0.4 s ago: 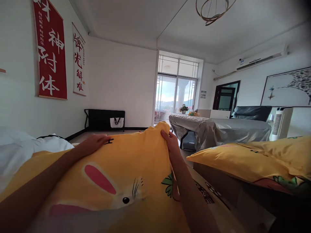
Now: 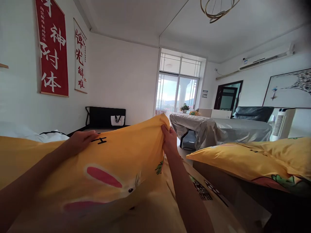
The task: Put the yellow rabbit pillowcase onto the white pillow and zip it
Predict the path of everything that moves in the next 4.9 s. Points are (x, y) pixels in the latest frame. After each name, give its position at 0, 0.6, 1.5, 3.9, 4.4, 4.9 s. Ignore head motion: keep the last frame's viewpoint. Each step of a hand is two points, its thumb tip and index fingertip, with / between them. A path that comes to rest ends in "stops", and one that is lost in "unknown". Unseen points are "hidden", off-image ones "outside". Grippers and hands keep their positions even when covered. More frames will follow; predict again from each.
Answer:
yellow rabbit pillowcase: (100, 172) (102, 170) (110, 165) (89, 160) (92, 166) (105, 169)
white pillow: (78, 221) (74, 214) (89, 201) (42, 217) (55, 224) (90, 187)
left hand: (98, 135)/(90, 142) (129, 127)/(129, 124) (155, 119)/(154, 123) unknown
right hand: (163, 125)/(162, 126) (153, 123)/(153, 123) (142, 169)/(138, 175) (162, 127)/(160, 131) (158, 123)/(159, 126) (144, 137)/(145, 138)

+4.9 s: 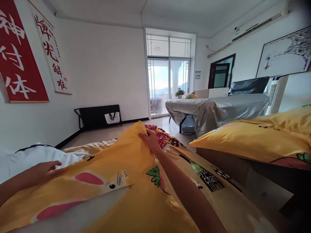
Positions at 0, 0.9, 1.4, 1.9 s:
yellow rabbit pillowcase: (95, 184) (107, 191) (103, 193) (104, 200)
white pillow: (75, 217) (85, 214) (63, 196) (65, 202)
left hand: (74, 163)/(73, 160) (130, 125)/(125, 131) (125, 174)/(126, 168) (124, 181)/(125, 171)
right hand: (138, 135)/(140, 136) (152, 180)/(161, 183) (148, 175)/(149, 182) unknown

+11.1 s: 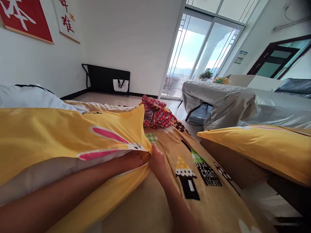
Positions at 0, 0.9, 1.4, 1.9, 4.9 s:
white pillow: (49, 176) (61, 174) stops
right hand: (153, 156)/(147, 150) (152, 154)/(148, 152) (155, 158)/(153, 155) (154, 159)/(151, 157) (149, 156)/(152, 159)

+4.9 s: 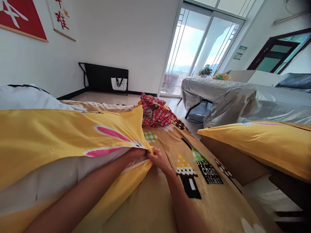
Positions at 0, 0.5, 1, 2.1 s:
yellow rabbit pillowcase: (75, 146) (77, 146) (75, 147) (80, 155)
white pillow: (53, 178) (53, 178) (59, 166) (51, 155)
right hand: (149, 156)/(151, 158) (149, 156)/(149, 158) (151, 158)/(149, 159) (149, 155)/(146, 150)

